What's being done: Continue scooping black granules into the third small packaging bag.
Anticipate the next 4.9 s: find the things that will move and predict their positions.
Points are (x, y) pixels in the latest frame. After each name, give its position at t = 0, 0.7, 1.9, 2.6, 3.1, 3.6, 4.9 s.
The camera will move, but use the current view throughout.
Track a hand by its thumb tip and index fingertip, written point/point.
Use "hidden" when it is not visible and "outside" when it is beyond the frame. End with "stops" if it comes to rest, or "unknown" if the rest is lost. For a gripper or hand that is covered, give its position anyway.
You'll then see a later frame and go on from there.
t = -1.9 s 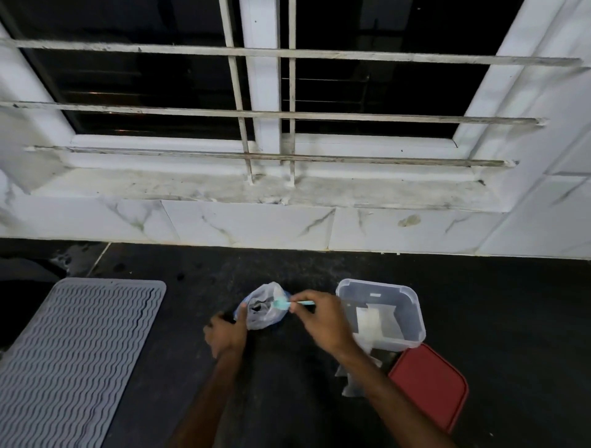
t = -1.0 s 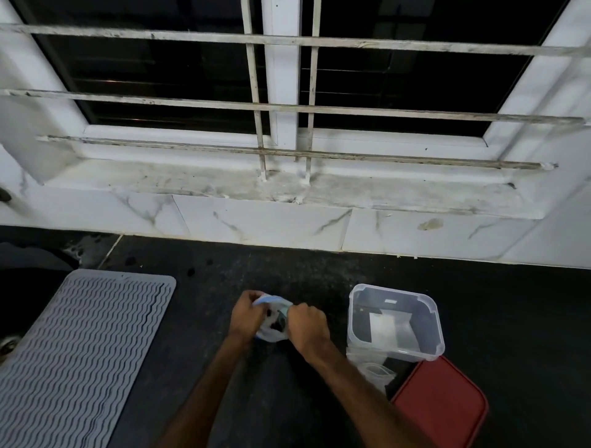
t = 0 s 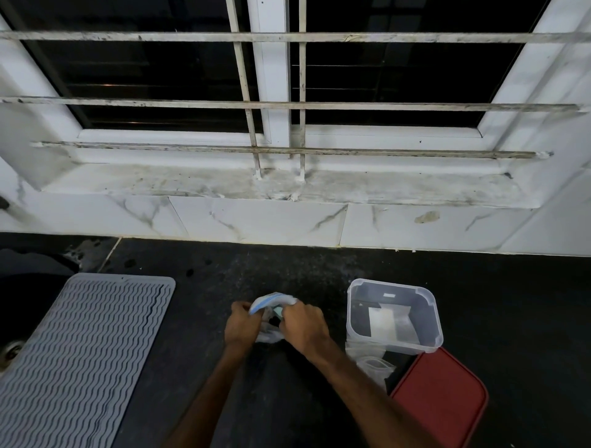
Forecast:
light blue measuring scoop: (281, 313) (293, 319) (311, 325) (399, 367) (395, 377) (395, 379) (476, 411)
blue-zip bag of black granules: (272, 317) (276, 319) (264, 318) (261, 332) stops
small clear zip bag: (375, 372) (375, 372) (375, 372) (378, 389) (376, 388) (381, 388) (386, 386)
left hand: (262, 310)/(250, 309) (269, 325)/(272, 319) (257, 314)/(236, 325) (374, 398)/(365, 394) (359, 398)/(363, 389) (386, 394)/(370, 380) (371, 368)/(374, 372)
right hand: (285, 317)/(289, 312) (293, 324)/(297, 331) (313, 326)/(308, 333) (401, 365)/(399, 374) (395, 371)/(383, 361) (401, 375)/(381, 365) (410, 380)/(409, 358)

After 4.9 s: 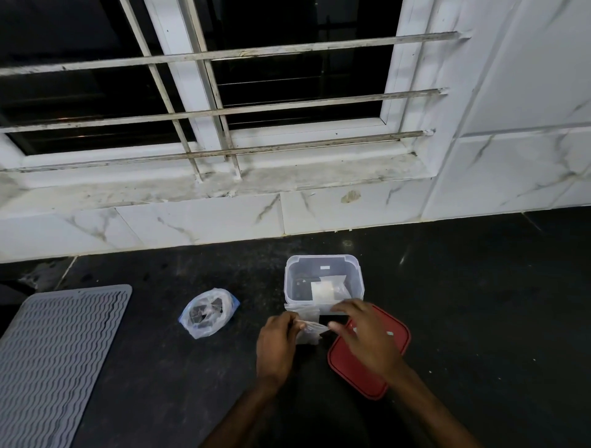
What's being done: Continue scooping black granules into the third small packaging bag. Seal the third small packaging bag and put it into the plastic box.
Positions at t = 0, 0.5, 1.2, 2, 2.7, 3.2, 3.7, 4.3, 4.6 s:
small clear zip bag: (310, 333) (303, 333) (297, 328) (302, 325) (305, 333) (307, 338) (310, 336) stops
small clear zip bag: (336, 286) (336, 286) (336, 286) (336, 286) (336, 286) (336, 286) (336, 286) (330, 282) (326, 279)
left hand: (301, 322)/(303, 325) (297, 326)/(296, 325) (291, 321)/(291, 317) (299, 315)/(296, 305) (296, 327)/(295, 326) (297, 324)/(291, 329) (293, 319)/(289, 319) (268, 312)/(267, 308) (263, 314)/(262, 309)
right hand: (329, 324)/(330, 308) (306, 328)/(313, 331) (302, 319)/(300, 318) (311, 310)/(314, 312) (312, 323)/(316, 325) (319, 325)/(319, 329) (319, 308)/(321, 303) (336, 292)/(336, 290) (329, 284)/(331, 290)

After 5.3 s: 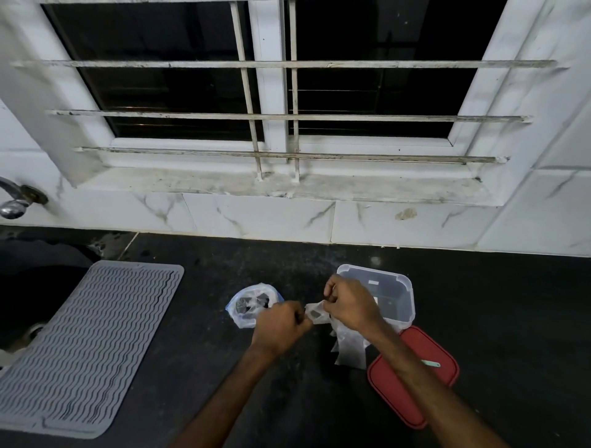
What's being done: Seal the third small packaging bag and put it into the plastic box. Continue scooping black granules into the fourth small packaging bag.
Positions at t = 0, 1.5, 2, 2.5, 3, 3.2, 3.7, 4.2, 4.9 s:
light blue measuring scoop: (426, 362) (426, 362) (426, 362) (426, 362) (426, 362) (426, 362) (417, 355) (304, 310) (245, 298)
blue-zip bag of black granules: (253, 305) (253, 305) (253, 305) (253, 305) (253, 305) (253, 305) (253, 305) (253, 305) (241, 301)
small clear zip bag: (317, 312) (318, 301) (322, 296) (327, 323) (347, 356) (349, 359) (351, 368) (348, 359) (348, 359)
left hand: (307, 315)/(299, 321) (330, 307)/(328, 290) (328, 307)/(332, 287) (339, 331)/(328, 312) (352, 369)/(337, 340) (358, 373)/(340, 341) (361, 388)/(334, 344) (242, 321)/(219, 329) (228, 298)/(226, 297)
right hand: (323, 300)/(326, 298) (310, 304)/(315, 313) (307, 309)/(313, 312) (334, 328)/(333, 327) (367, 345)/(358, 332) (398, 341)/(397, 333) (417, 355)/(415, 353) (305, 316)/(304, 313) (257, 307)/(259, 303)

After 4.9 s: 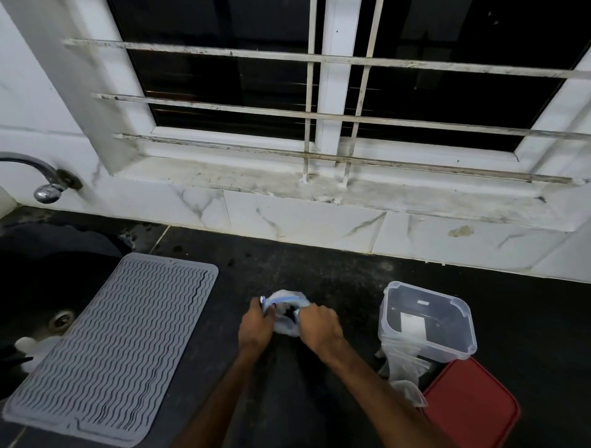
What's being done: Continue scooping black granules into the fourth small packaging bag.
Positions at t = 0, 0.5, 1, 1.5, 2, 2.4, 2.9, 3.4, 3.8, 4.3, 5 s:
light blue measuring scoop: (296, 313) (299, 317) (300, 319) (312, 326) (313, 326) (310, 323) (315, 328) (384, 341) (431, 392) (421, 388) (413, 354)
blue-zip bag of black granules: (284, 312) (288, 322) (288, 326) (298, 321) (301, 322) (302, 321) (303, 323) (291, 328) stops
left hand: (272, 309)/(268, 306) (276, 315)/(271, 305) (297, 336)/(271, 330) (285, 320)/(279, 316) (290, 324)/(300, 323) (289, 322)/(285, 327) (294, 319)/(287, 326) (344, 349)/(328, 341) (415, 411)/(396, 388) (413, 408)/(399, 385) (336, 357)/(321, 359)
right hand: (304, 322)/(305, 317) (310, 327)/(310, 318) (309, 330)/(310, 322) (319, 329)/(323, 320) (319, 327)/(323, 331) (321, 332)/(317, 328) (319, 332)/(314, 339) (392, 339)/(387, 351) (438, 390)/(443, 408) (429, 392)/(417, 375) (419, 356)/(415, 359)

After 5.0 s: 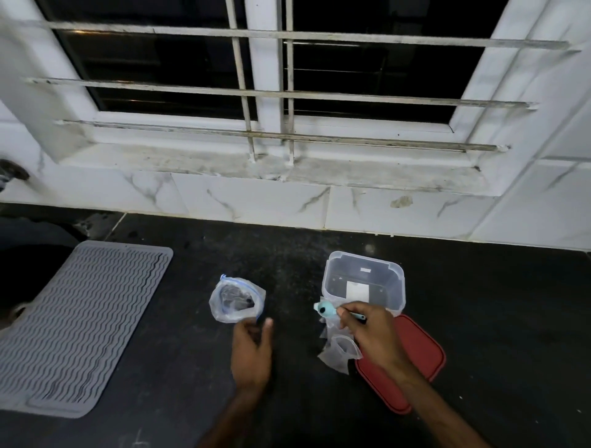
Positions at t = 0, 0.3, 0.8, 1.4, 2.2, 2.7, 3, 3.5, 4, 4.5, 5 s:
light blue measuring scoop: (336, 311) (244, 296) (246, 293) (257, 303) (266, 305) (272, 303) (275, 305) (342, 317) (358, 346) (359, 344) (359, 324)
blue-zip bag of black granules: (237, 299) (232, 293) (243, 302) (250, 301) (257, 305) (262, 303) (260, 302) (249, 310) stops
left hand: (269, 320)/(257, 324) (239, 298)/(220, 316) (229, 309)/(227, 308) (239, 307)/(232, 295) (242, 302)/(241, 300) (250, 301)/(241, 300) (251, 304)/(232, 294) (248, 314)/(219, 300) (350, 369)/(340, 346) (352, 367)/(344, 342) (286, 340)/(269, 326)
right hand: (340, 313)/(336, 315) (243, 295)/(244, 300) (247, 287)/(248, 288) (263, 301)/(266, 303) (265, 305)/(267, 315) (272, 302)/(272, 306) (278, 306)/(274, 315) (347, 319)/(343, 327) (362, 345)/(360, 354) (364, 348)/(358, 341) (362, 326)/(357, 324)

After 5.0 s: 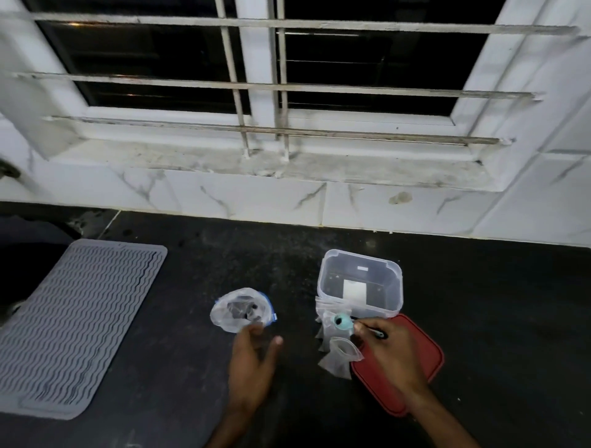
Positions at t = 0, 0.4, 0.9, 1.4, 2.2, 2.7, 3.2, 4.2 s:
light blue measuring scoop: (354, 326) (255, 308) (254, 308) (253, 308) (257, 311) (261, 313) stops
left hand: (279, 342)/(262, 328) (241, 309)/(231, 322) (222, 326)/(223, 311) (227, 300)/(232, 299) (243, 297)/(234, 300) (237, 310)/(235, 301) (236, 307)/(233, 298) (242, 326)/(245, 319)
right hand: (356, 328)/(351, 326) (255, 309)/(251, 315) (254, 314)/(254, 309) (261, 305)/(261, 298) (262, 307)/(266, 303) (262, 312)/(266, 316) (261, 310)/(264, 324) (259, 312)/(262, 321)

